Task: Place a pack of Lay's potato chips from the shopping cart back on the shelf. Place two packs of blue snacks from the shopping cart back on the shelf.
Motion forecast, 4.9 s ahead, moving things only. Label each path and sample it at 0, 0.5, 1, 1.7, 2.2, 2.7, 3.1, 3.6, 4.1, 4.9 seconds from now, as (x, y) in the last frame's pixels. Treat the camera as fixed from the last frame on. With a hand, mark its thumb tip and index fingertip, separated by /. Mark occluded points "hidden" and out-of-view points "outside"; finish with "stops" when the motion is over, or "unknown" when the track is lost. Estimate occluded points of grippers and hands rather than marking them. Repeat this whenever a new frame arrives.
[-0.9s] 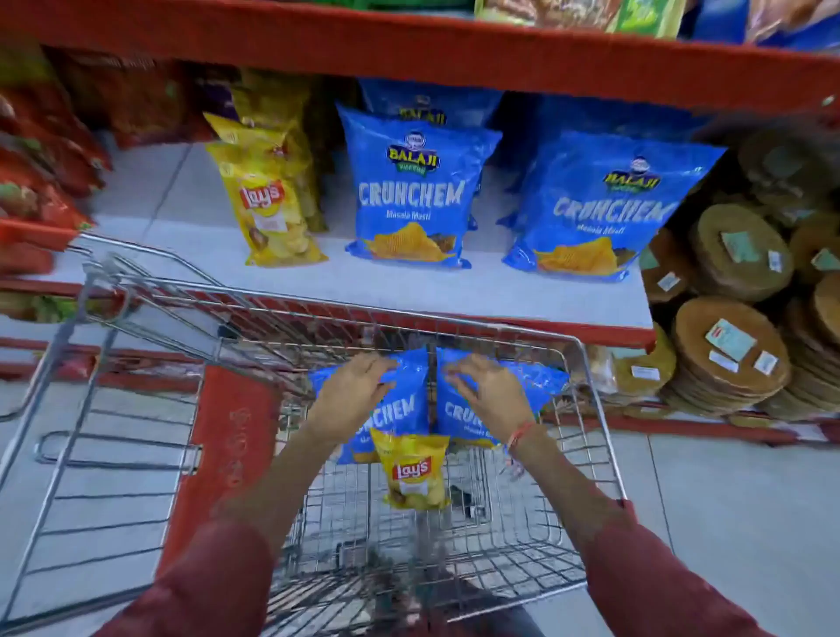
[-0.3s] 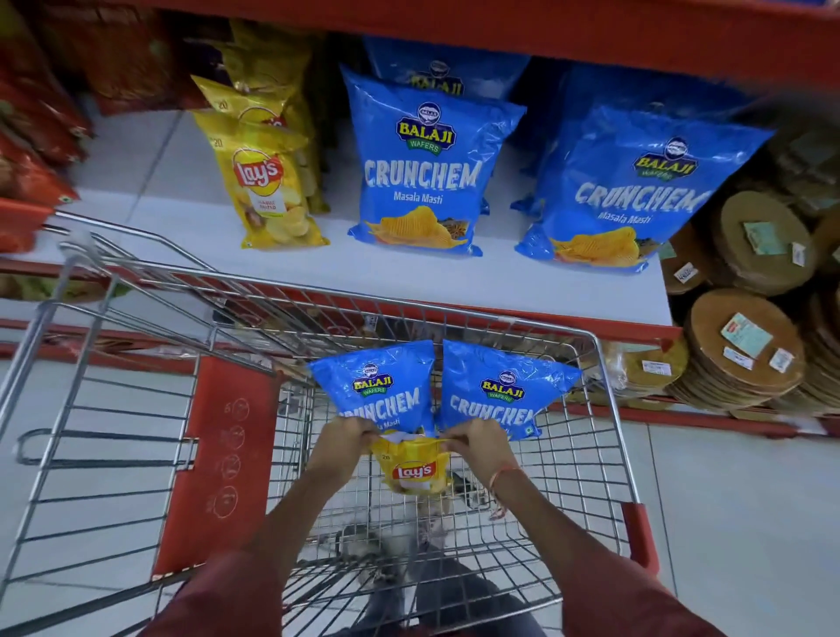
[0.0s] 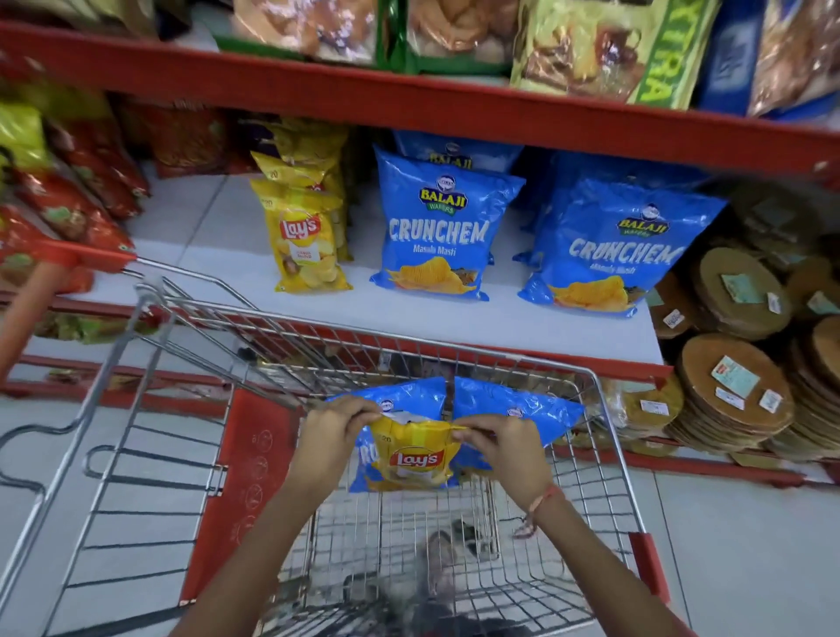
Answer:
yellow Lay's chips bag: (415, 454) (346, 268) (325, 260) stops
blue Balaji Crunchem bag: (394, 406) (394, 406) (394, 406) (394, 406) (390, 434) (384, 435) (409, 353) (475, 265) (475, 274) (474, 276)
blue Balaji Crunchem bag: (512, 410) (512, 410) (512, 410) (512, 410) (512, 410) (512, 410) (512, 410) (512, 410) (512, 410) (510, 434)
left hand: (375, 411)/(379, 412) (277, 227)/(283, 221) (272, 217)/(271, 214) (326, 374)/(324, 364) (328, 409)/(338, 397) (313, 407)/(325, 401) (315, 287)/(325, 282) (394, 190)/(404, 186) (414, 212)/(414, 191) (456, 404)/(482, 366)
right hand: (458, 434)/(455, 425) (401, 228)/(398, 218) (352, 212)/(350, 207) (419, 359)/(416, 353) (437, 391)/(441, 374) (451, 411)/(449, 407) (526, 304)/(524, 298) (579, 199)/(581, 195) (559, 219)/(571, 198) (578, 426)/(566, 404)

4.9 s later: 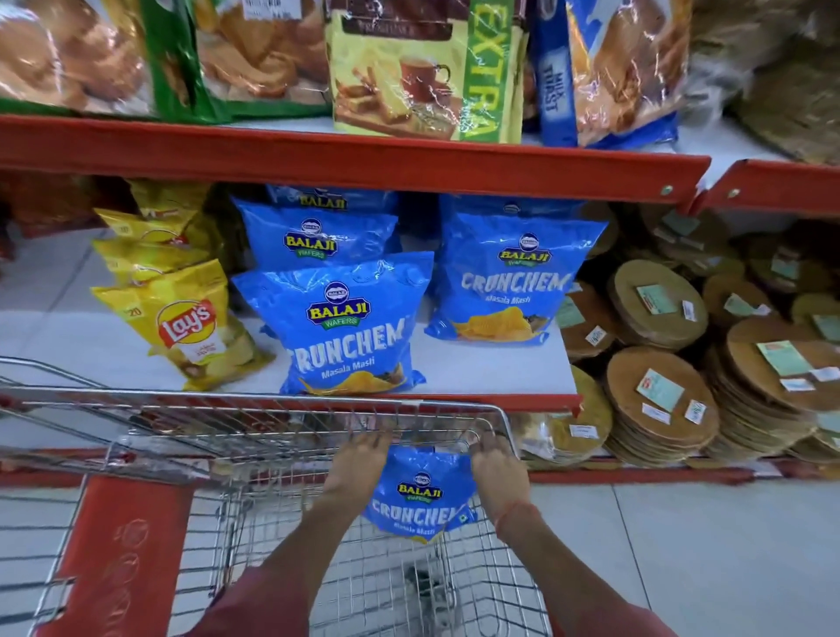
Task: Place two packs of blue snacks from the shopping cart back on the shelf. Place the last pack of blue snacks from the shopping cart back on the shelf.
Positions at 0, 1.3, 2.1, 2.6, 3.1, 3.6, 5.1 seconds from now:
yellow Lay's chips bag: (188, 327) (188, 327) (188, 327) (178, 330) (132, 334) (135, 341) (135, 341)
blue Balaji Crunchem bag: (420, 494) (556, 334) (564, 331) (564, 331) (564, 331) (564, 331) (541, 334)
left hand: (358, 466)/(387, 419) (506, 281)/(501, 269) (379, 268)/(375, 260) (119, 303)/(122, 276) (70, 273)/(80, 272) (190, 269)/(188, 244) (491, 268)/(492, 253)
right hand: (490, 476)/(478, 452) (684, 261)/(671, 270) (459, 253)/(459, 247) (199, 262)/(198, 252) (161, 290)/(163, 271) (289, 274)/(297, 233) (613, 313)/(612, 278)

